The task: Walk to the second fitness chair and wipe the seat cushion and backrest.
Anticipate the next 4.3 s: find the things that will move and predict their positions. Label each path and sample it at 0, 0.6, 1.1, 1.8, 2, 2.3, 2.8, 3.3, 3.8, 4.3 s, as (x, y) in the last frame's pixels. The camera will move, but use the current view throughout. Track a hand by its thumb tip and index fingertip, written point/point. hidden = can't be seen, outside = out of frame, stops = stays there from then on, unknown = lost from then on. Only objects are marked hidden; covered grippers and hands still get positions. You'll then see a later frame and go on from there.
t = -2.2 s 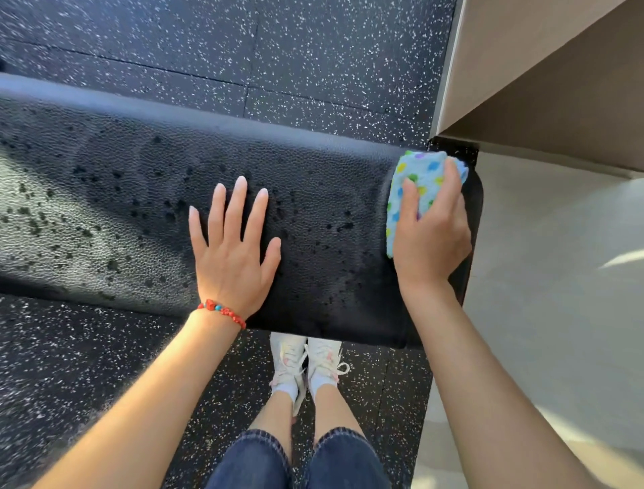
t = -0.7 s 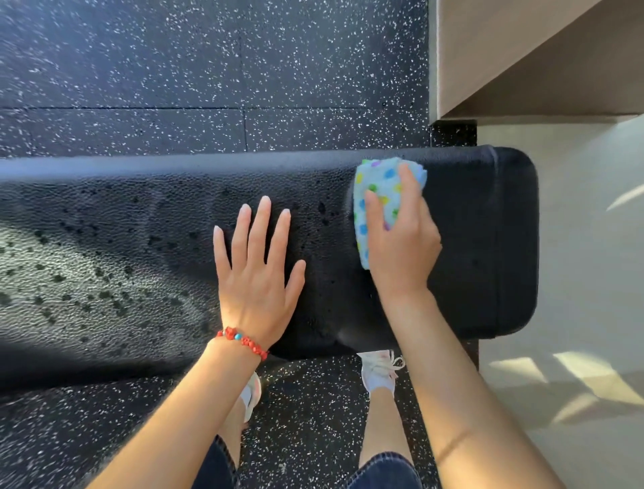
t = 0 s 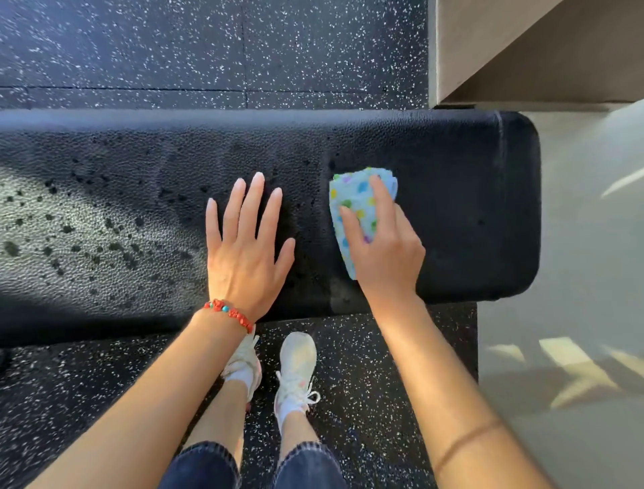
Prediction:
blue polka-dot rag: (360, 214) (368, 257) (459, 246) (357, 246) (240, 245) (347, 214) (254, 181) (172, 137) (251, 145) (231, 173)
left hand: (286, 235)/(271, 189) (268, 256)/(251, 210) (270, 256)/(252, 211) (177, 264)/(151, 222) (178, 266)/(153, 224) (120, 246)/(93, 201) (97, 232)/(66, 186) (98, 233)/(69, 188) outside (4, 228)/outside
right hand: (342, 207)/(367, 183) (347, 252)/(369, 224) (457, 233)/(485, 216) (350, 233)/(381, 215) (223, 235)/(250, 213) (337, 199)/(372, 180) (242, 169)/(269, 143) (147, 122)/(175, 94) (232, 123)/(269, 105) (210, 155)/(243, 128)

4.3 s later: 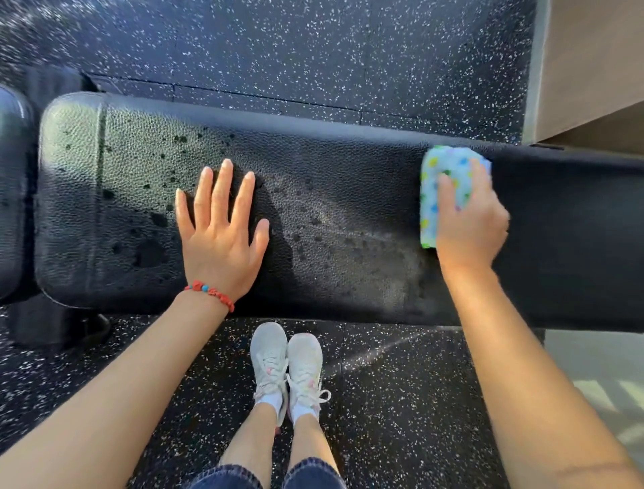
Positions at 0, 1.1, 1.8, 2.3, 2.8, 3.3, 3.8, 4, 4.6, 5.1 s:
blue polka-dot rag: (452, 192) (307, 251) (272, 245) (340, 185) (284, 174) (120, 136) (167, 161) (124, 187) (97, 246) (227, 265)
left hand: (261, 214)/(244, 174) (223, 247)/(207, 206) (159, 235)/(141, 193) (126, 220)/(105, 178) (119, 218)/(99, 173) (37, 188)/(9, 144) (38, 193)/(15, 150) (29, 194)/(7, 152) outside outside
right hand: (444, 175)/(472, 155) (295, 239)/(320, 222) (255, 230)/(282, 216) (329, 166)/(360, 148) (269, 160)/(299, 141) (98, 122)/(127, 92) (147, 148)/(180, 129) (99, 177)/(135, 156) (69, 235)/(108, 213) (218, 253)/(255, 241)

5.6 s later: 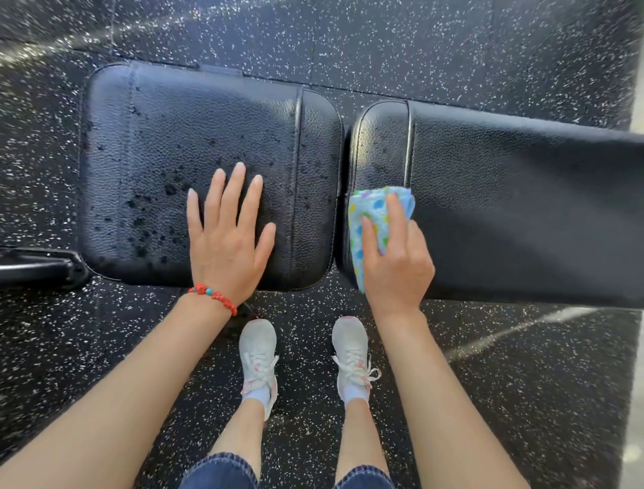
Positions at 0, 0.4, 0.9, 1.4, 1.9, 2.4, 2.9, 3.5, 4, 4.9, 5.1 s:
blue polka-dot rag: (377, 230) (400, 143) (319, 238) (321, 135) (294, 233) (274, 131) (214, 239) (174, 217) (164, 97) (111, 158) (110, 236)
left hand: (268, 219)/(252, 176) (267, 219)/(251, 176) (229, 215)/(213, 172) (228, 216)/(212, 172) (194, 206)/(176, 164) (131, 197)/(119, 158) (122, 206)/(125, 163) (110, 213)/(106, 170) (97, 230)/(95, 185) (41, 228)/(44, 188) (35, 229)/(38, 187)
right hand: (365, 215)/(387, 198) (392, 125)/(422, 101) (305, 223)/(331, 204) (313, 119)/(341, 92) (272, 216)/(299, 193) (256, 106)/(290, 83) (193, 217)/(225, 204) (146, 200)/(181, 181) (138, 69)/(172, 41) (81, 143)/(116, 122) (77, 225)/(119, 206)

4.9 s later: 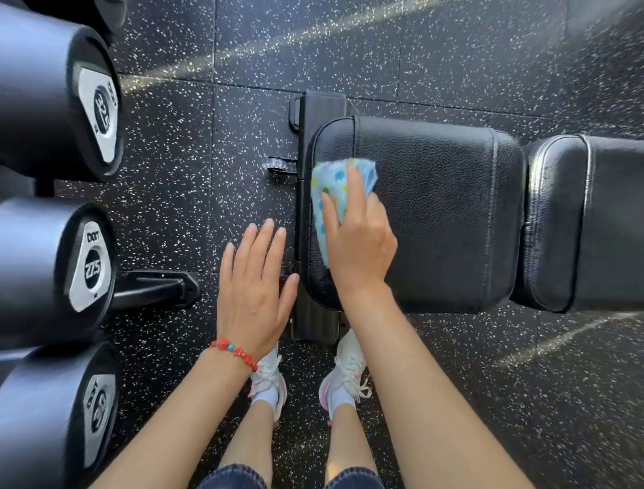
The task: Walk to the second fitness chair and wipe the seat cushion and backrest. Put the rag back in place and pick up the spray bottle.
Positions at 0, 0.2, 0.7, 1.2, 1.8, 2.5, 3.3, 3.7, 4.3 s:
blue polka-dot rag: (339, 202) (336, 271) (373, 233) (377, 232) (377, 232) (377, 232) hidden hidden hidden
left hand: (290, 268)/(276, 230) (294, 270)/(279, 231) (286, 278)/(271, 236) (264, 323)/(250, 266) unknown
right hand: (327, 193)/(351, 172) (326, 265)/(347, 244) (366, 217)/(389, 188) (378, 289)/(407, 242) outside/(454, 365) unknown

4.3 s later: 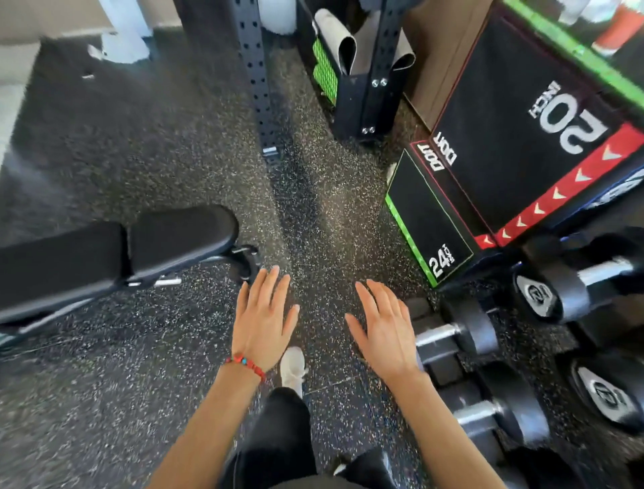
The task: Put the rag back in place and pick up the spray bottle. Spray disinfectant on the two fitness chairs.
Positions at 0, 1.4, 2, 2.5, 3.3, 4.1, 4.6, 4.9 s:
small clear spray bottle: (574, 10) (574, 10) (574, 10) (574, 10) (576, 8) (497, 100) (380, 178) (358, 206)
left hand: (293, 305)/(282, 279) (406, 83)/(411, 70) (467, 44)/(477, 33) (522, 12)/(526, 8) outside (523, 66)/(542, 74) (435, 155)/(454, 178) (418, 213)/(435, 240)
right hand: (350, 315)/(361, 286) (432, 97)/(449, 87) (488, 59)/(511, 52) (557, 8)/outside outside (516, 70)/(515, 75) (408, 155)/(401, 161) (394, 189)/(378, 203)

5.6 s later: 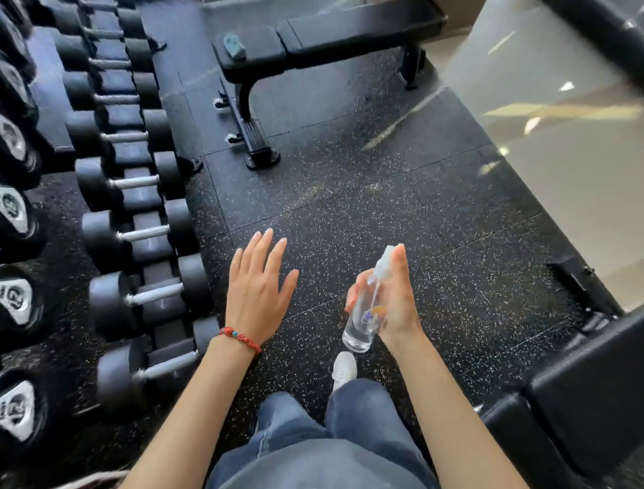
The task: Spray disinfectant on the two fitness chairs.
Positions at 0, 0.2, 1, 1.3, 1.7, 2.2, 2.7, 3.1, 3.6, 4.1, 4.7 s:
small clear spray bottle: (367, 305) (413, 242) (375, 60) (384, 18) outside outside outside outside outside outside outside
left hand: (294, 269)/(281, 246) (339, 218)/(323, 201) (323, 44)/(313, 46) (335, 8)/(323, 9) outside outside outside outside outside outside outside
right hand: (395, 249)/(358, 289) (435, 181)/(401, 227) (380, 15)/(365, 46) outside/(374, 7) outside outside outside outside outside outside outside

